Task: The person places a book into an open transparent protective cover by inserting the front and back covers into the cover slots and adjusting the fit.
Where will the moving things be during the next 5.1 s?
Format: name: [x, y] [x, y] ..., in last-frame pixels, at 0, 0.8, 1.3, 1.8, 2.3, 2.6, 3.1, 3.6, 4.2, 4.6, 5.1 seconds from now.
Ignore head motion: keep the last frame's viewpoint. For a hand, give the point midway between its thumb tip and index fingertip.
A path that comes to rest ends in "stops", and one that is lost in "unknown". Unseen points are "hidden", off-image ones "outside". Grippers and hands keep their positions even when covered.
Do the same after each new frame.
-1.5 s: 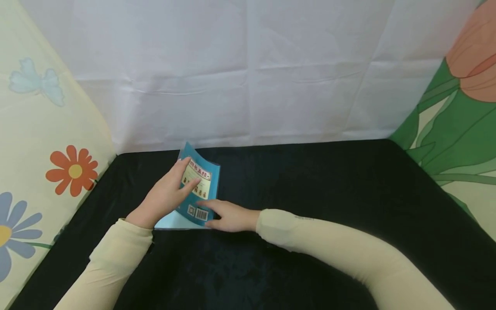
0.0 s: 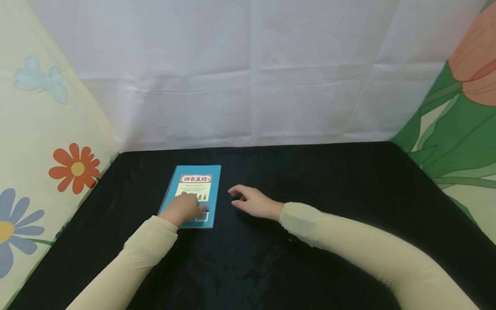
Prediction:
blue illustrated book in clear cover: [191, 195] [188, 194] [189, 191] [207, 181] [210, 188] [217, 190] [224, 177] [229, 165] [232, 163] [238, 166] [245, 171]
left hand: [210, 209] [225, 207] [223, 202] [212, 185] [210, 173] [212, 172] [219, 163] [219, 158] [215, 161] [218, 168] [227, 180]
right hand: [240, 198] [242, 202] [242, 203] [241, 196] [240, 197] [240, 196] [248, 180] [257, 167] [265, 165] [272, 163] [277, 163]

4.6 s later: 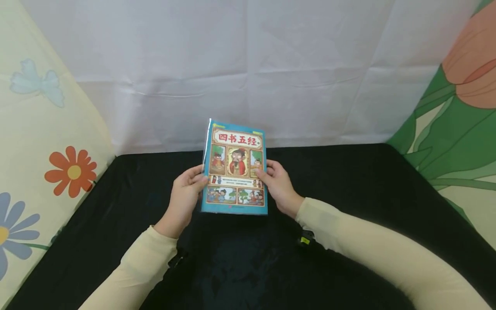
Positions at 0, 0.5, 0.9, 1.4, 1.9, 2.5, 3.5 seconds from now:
blue illustrated book in clear cover: [236, 168] [243, 173] [246, 175] [248, 179] [248, 185] [248, 189] [247, 194]
left hand: [216, 171] [224, 183] [227, 187] [230, 190] [231, 195] [232, 198] [231, 203]
right hand: [270, 165] [275, 165] [277, 166] [279, 170] [281, 177] [280, 182] [278, 192]

